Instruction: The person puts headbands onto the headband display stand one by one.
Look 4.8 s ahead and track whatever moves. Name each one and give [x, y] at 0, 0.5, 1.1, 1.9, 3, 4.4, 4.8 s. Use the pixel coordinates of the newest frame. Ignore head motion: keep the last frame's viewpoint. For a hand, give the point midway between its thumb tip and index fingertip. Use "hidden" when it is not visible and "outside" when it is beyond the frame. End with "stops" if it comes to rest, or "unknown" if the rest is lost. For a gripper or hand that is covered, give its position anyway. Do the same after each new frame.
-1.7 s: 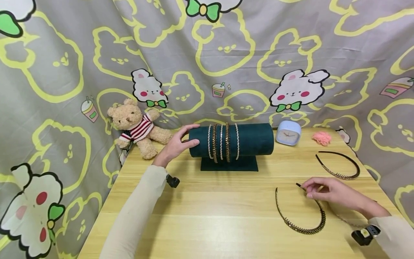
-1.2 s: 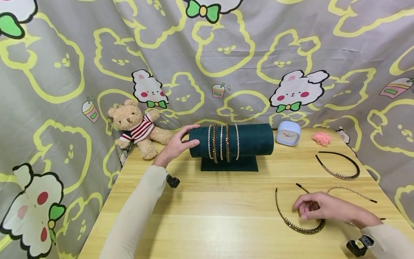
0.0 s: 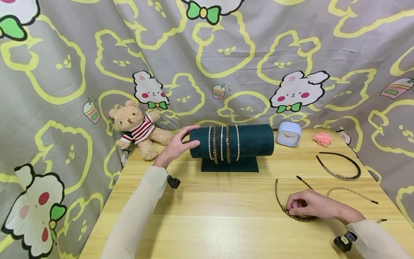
dark bronze toothed headband: [304, 219] [301, 214] [297, 209] [298, 187] [308, 174] [311, 175] [311, 176]
right hand: [291, 214] [294, 212] [297, 210] [295, 185] [309, 179] [312, 174] [311, 175]

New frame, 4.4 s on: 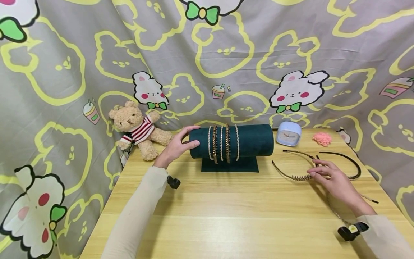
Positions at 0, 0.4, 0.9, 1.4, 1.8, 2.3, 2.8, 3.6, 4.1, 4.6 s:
dark bronze toothed headband: [311, 175] [311, 176] [313, 178] [313, 172] [307, 162] [303, 149] [285, 142] [273, 141] stops
right hand: [312, 173] [311, 175] [312, 170] [316, 160] [310, 151] [304, 135] [287, 126] [271, 124] [269, 125] [273, 126]

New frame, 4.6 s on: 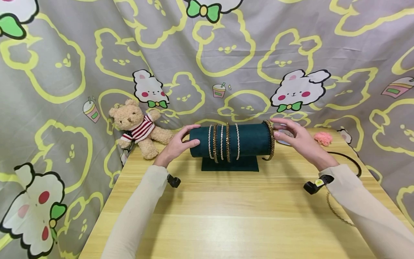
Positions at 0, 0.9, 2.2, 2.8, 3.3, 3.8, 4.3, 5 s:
dark bronze toothed headband: [272, 140] [261, 139] [245, 141] stops
right hand: [274, 126] [263, 130] [246, 131] [260, 127] [299, 127] [340, 136] [362, 152] [360, 164]

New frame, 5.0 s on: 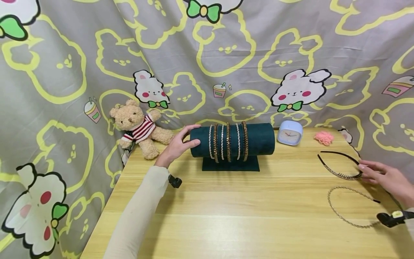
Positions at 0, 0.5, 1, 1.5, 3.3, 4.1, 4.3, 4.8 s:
black toothed headband with sparkly trim: [360, 172] [358, 170] [356, 170] [356, 171] [359, 169] [346, 155] [341, 151] [332, 147]
right hand: [362, 163] [360, 168] [356, 167] [356, 170] [356, 164] [348, 149] [344, 146] [334, 139]

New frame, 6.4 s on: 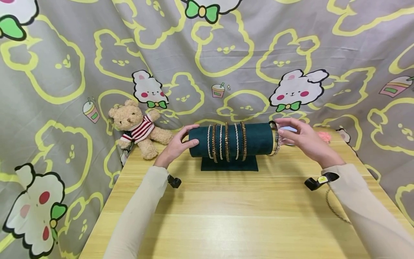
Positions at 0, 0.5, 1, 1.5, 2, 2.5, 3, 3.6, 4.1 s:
black toothed headband with sparkly trim: [277, 139] [275, 139] [271, 138] [271, 138] [268, 138] [268, 138] [260, 139] [252, 139] [252, 139]
right hand: [279, 126] [274, 124] [270, 126] [272, 129] [269, 130] [268, 134] [260, 134] [252, 134] [252, 129]

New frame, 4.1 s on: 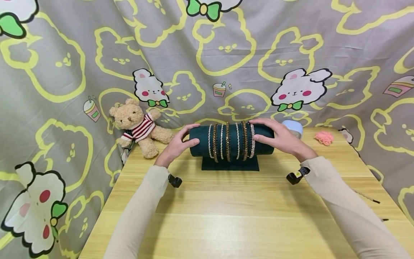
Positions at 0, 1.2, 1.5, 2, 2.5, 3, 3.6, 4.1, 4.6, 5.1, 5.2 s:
thin twisted metallic headband: [366, 196] [366, 196] [366, 196] [366, 196] [366, 196] [322, 191] [306, 178] [296, 175] [290, 178] [293, 178] [294, 179]
right hand: [253, 129] [294, 137] [313, 144] [335, 162] [340, 185] [329, 184] [312, 173] [298, 173] [292, 178] stops

